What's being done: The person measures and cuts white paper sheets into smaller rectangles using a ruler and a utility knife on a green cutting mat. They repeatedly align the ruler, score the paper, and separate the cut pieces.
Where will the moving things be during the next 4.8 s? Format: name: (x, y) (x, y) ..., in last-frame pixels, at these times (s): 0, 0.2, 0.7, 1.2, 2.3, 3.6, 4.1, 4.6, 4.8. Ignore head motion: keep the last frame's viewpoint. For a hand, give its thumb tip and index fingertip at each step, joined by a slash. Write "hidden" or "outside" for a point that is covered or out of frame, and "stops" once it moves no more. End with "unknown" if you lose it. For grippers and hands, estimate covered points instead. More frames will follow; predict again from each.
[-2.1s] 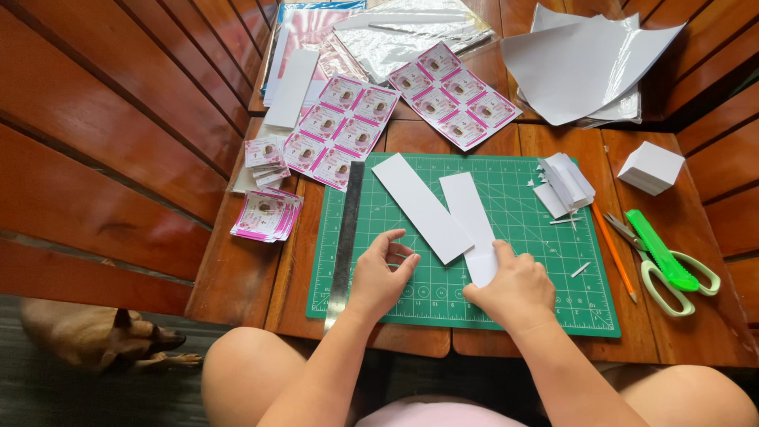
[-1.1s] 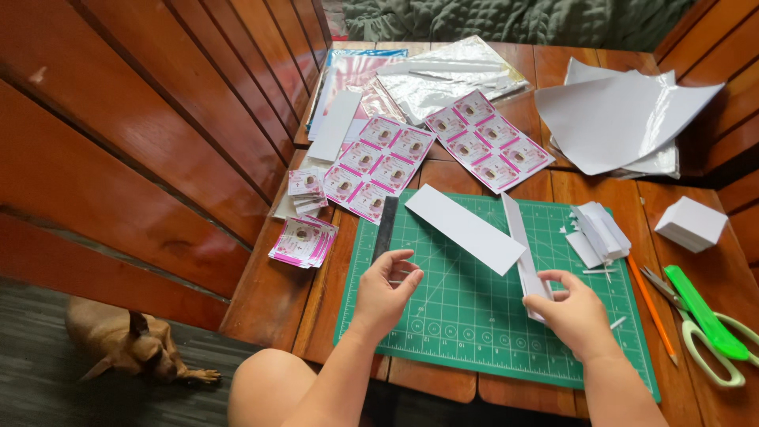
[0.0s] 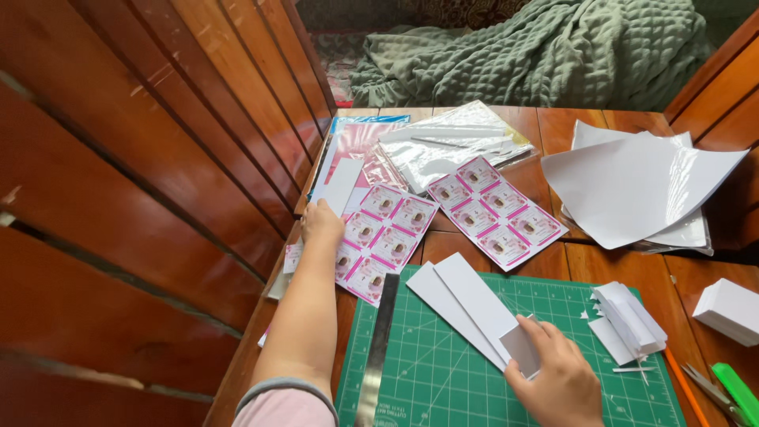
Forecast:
long white paper strip: (338, 190) (338, 188) (351, 196) (467, 381) outside stops
small white paper square: (522, 349) (528, 339) (530, 339) (491, 419) outside stops
left hand: (343, 216)/(324, 206) (349, 216)/(313, 203) (359, 227)/(370, 209) (478, 407)/(494, 375) outside/(503, 419) outside/(498, 420) outside/(500, 417) stops
right hand: (516, 364)/(522, 318) (519, 352)/(532, 311) (516, 366)/(540, 314) outside/(506, 392) outside/(511, 404) outside/(493, 412) outside/(498, 425) outside/(493, 413) outside/(496, 415)

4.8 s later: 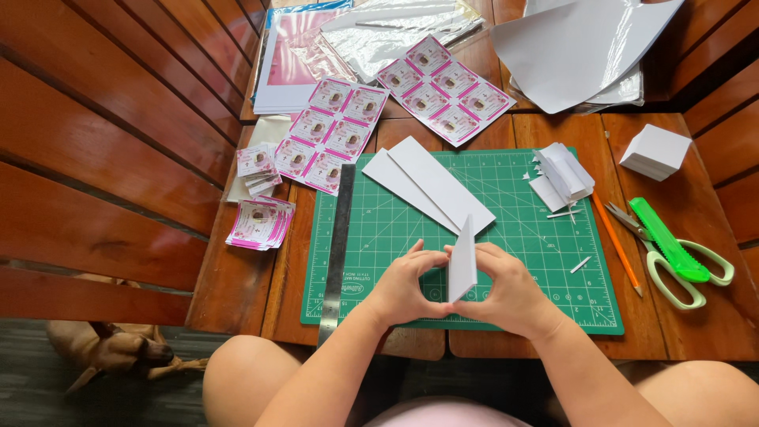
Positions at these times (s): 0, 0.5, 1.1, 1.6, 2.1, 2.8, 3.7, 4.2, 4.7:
long white paper strip: (463, 261) (452, 259) (446, 260) (444, 261) (445, 262) (445, 261) (444, 260) (413, 245) (479, 267)
small white paper square: (463, 281) (460, 278) (462, 280) (462, 280) (461, 281) (464, 279) (463, 279) (463, 316) (457, 355)
orange pencil: (617, 242) (617, 242) (617, 242) (621, 227) (711, 282) (545, 304) (569, 354) (638, 252) (635, 267)
left hand: (458, 312)/(453, 263) (460, 312)/(453, 265) (458, 313)/(460, 262) (461, 311)/(460, 264) (460, 312)/(459, 263) (462, 313)/(463, 263) (463, 311)/(462, 263) (441, 340)/(471, 294) (430, 352)/(490, 331)
right hand: (445, 307)/(448, 257) (444, 309)/(447, 258) (547, 246)/(565, 218) (636, 269)/(631, 272) (607, 262)/(611, 264) (486, 278)/(479, 269) (501, 350)/(492, 350) (628, 268)/(643, 263) (524, 299)/(509, 271)

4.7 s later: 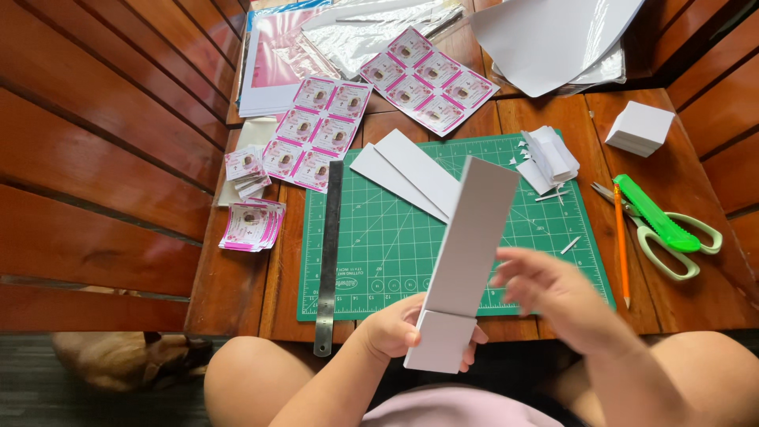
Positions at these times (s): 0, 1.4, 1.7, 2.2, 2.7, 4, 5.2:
long white paper strip: (397, 183) (397, 183) (390, 170) (385, 157) (401, 155) stops
long white paper strip: (421, 173) (423, 173) (417, 160) (408, 146) (414, 138) stops
long white paper strip: (466, 255) (470, 229) stops
small white paper square: (440, 342) (361, 262) stops
metal ruler: (330, 255) (332, 251) (332, 252) (333, 253) (334, 253) (351, 224) (459, 303)
left hand: (418, 341)/(479, 317) (339, 284)/(326, 285) (332, 281)/(320, 285) (332, 284)/(323, 285) (331, 279)/(320, 279) (353, 259)/(350, 272) (438, 271)/(431, 243)
right hand: (511, 283)/(496, 256) (442, 231)/(448, 186) (442, 200)/(442, 169) (434, 180)/(433, 148) (443, 211)/(442, 195) (474, 341)/(463, 318) (505, 368)/(488, 354)

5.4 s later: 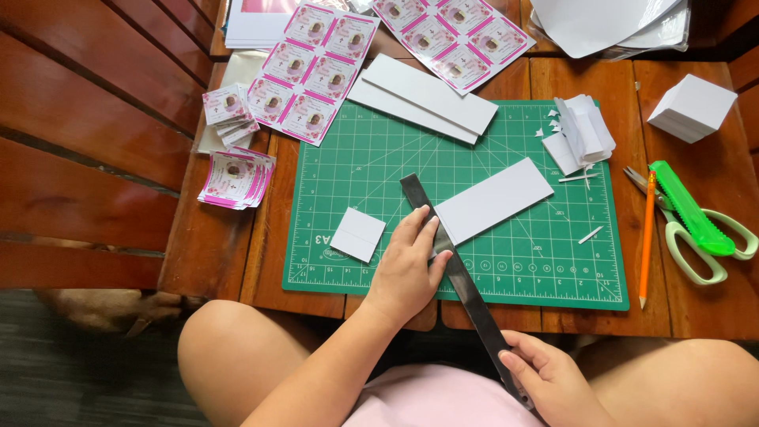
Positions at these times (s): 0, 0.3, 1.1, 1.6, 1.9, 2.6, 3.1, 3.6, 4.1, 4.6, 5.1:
green utility knife: (690, 209) (690, 209) (690, 209) (690, 209) (690, 209) (690, 209) (690, 209) (690, 209) (682, 201) (641, 245) (572, 276)
right hand: (505, 357)/(488, 337) (508, 359)/(494, 340) (509, 361)/(492, 344) (510, 361)/(493, 344) (510, 360)/(493, 346) (509, 360)/(494, 344) (509, 359)/(493, 345) (607, 304)/(606, 308) (682, 217)/(700, 207) (654, 257)/(620, 215) (573, 311)/(573, 242)

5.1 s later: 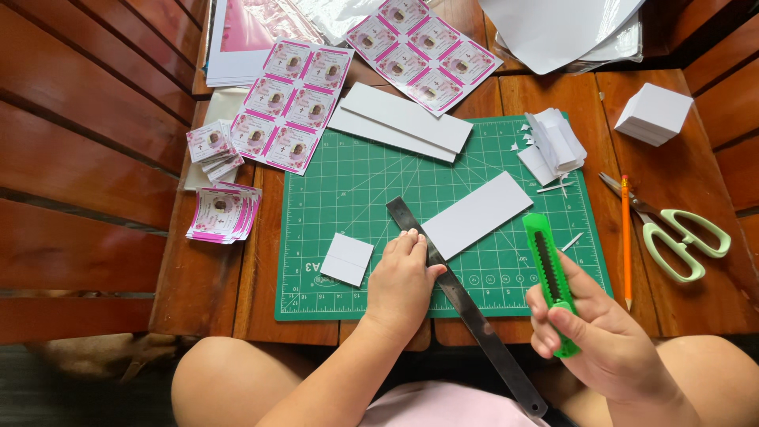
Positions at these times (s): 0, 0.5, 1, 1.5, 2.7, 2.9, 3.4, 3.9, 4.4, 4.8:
metal ruler: (464, 305) (464, 305) (464, 305) (458, 292) (449, 288) (448, 288) (450, 290) (458, 298) (461, 299) (454, 295)
green utility knife: (551, 285) (522, 296) (506, 281) (457, 259) (438, 252) (437, 249) (437, 251) (458, 283) (469, 283) (442, 242)
right hand: (556, 318)/(550, 251) (536, 333)/(522, 269) (511, 299)/(506, 265) (471, 286)/(463, 242) (455, 282)/(442, 244) (454, 279)/(441, 244) (462, 287)/(445, 250) (476, 313)/(460, 271) (495, 322)/(477, 281) (462, 278)/(449, 239)

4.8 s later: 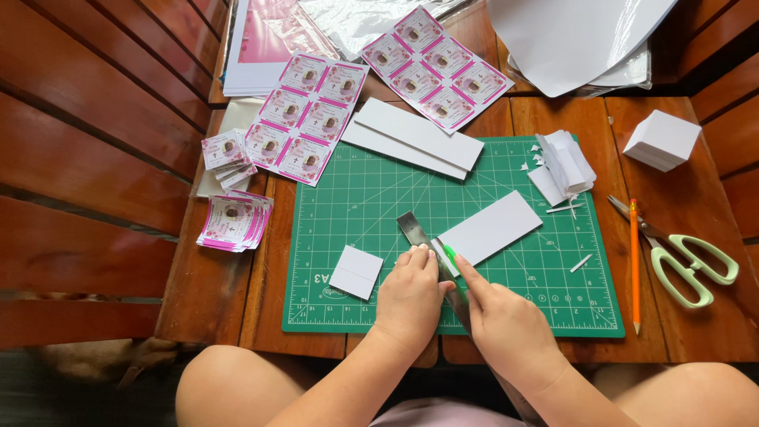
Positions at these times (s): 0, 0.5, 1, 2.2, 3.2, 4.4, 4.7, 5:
green utility knife: (453, 261) (445, 269) (447, 269) (469, 304) (446, 261) (643, 275) (720, 258) (702, 237)
right hand: (471, 298)/(459, 258) (463, 300)/(450, 263) (462, 296)/(450, 260) (488, 334)/(471, 292) (461, 295)/(452, 258) (654, 281)/(638, 260) (733, 257)/(700, 274) (697, 263)/(710, 246)

